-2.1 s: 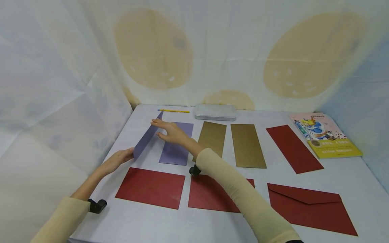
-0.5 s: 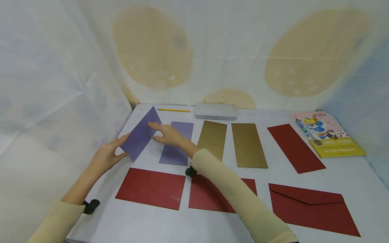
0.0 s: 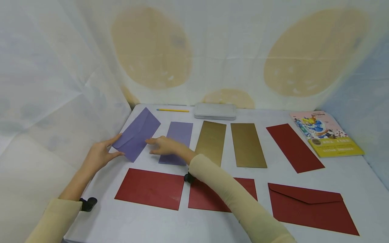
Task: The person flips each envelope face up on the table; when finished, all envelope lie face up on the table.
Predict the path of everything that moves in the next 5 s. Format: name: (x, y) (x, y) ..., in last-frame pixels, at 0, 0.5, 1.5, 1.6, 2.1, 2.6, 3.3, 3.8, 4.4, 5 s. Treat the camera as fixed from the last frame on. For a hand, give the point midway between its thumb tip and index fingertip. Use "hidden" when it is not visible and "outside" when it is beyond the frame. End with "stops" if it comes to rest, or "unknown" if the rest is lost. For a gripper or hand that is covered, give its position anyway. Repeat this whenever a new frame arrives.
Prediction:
left hand: (123, 145) (126, 149) (130, 155) (130, 156) (132, 156) (142, 155) (164, 157) (170, 156) stops
right hand: (148, 147) (149, 153) (152, 154) (152, 155) (153, 154) (163, 147) (182, 135) (187, 129) (190, 128) (190, 126)

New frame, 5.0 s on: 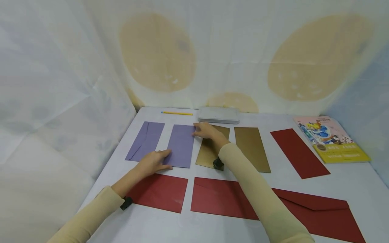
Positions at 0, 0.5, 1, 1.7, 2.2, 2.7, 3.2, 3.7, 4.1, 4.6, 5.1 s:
purple envelope: (179, 146) (180, 144) (179, 145) (179, 139) (179, 140) (177, 141) (175, 141) (173, 140) (173, 139) (175, 141) (175, 143)
left hand: (173, 160) (173, 159) (172, 160) (174, 158) (173, 160) (169, 153) (165, 152) (161, 150) (160, 149) (162, 153) (162, 157)
right hand: (193, 129) (193, 129) (194, 123) (195, 115) (192, 117) (189, 118) (188, 119) (190, 129) (190, 138) (190, 144) (190, 144)

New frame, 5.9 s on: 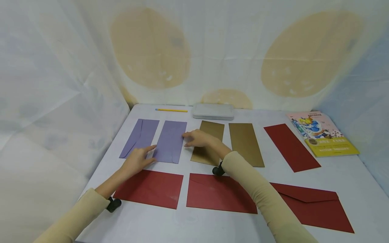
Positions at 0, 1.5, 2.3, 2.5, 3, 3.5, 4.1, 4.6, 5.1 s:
left hand: (158, 153) (203, 156) (202, 153) (202, 153) (202, 155) (202, 156) (202, 157) (199, 156) (198, 156)
right hand: (184, 141) (218, 129) (218, 128) (218, 128) (219, 130) (219, 129) (220, 127) (222, 122) (224, 118)

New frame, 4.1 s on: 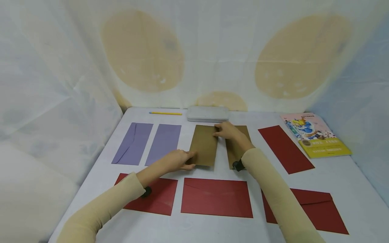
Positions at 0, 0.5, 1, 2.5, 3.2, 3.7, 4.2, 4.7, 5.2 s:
left hand: (196, 160) (193, 159) (193, 159) (196, 152) (187, 149) (186, 152) (186, 156) (187, 161) (190, 164)
right hand: (215, 129) (216, 124) (218, 120) (212, 115) (214, 131) (213, 139) (210, 143) stops

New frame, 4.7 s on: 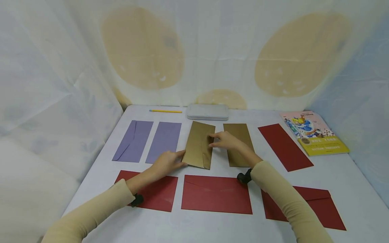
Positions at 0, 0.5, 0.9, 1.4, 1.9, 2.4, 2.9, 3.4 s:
left hand: (187, 159) (190, 162) (190, 164) (199, 162) (218, 162) (235, 162) (238, 159) (237, 157)
right hand: (210, 140) (212, 142) (210, 143) (216, 140) (231, 136) (245, 129) (244, 126) (244, 125)

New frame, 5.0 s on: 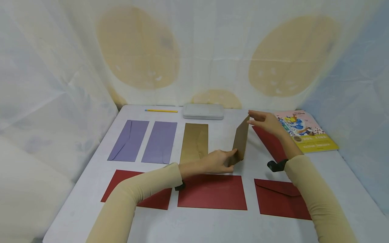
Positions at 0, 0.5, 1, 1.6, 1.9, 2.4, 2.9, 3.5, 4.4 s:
gold envelope: (241, 140) (238, 140) (234, 141) (230, 141) (228, 140) (229, 142) stops
left hand: (235, 158) (234, 155) (232, 151) (227, 150) (223, 147) (220, 148) (221, 152) (227, 159) (229, 161)
right hand: (250, 117) (244, 115) (238, 114) (237, 120) (236, 129) (237, 133) (237, 135) (238, 140) (256, 134)

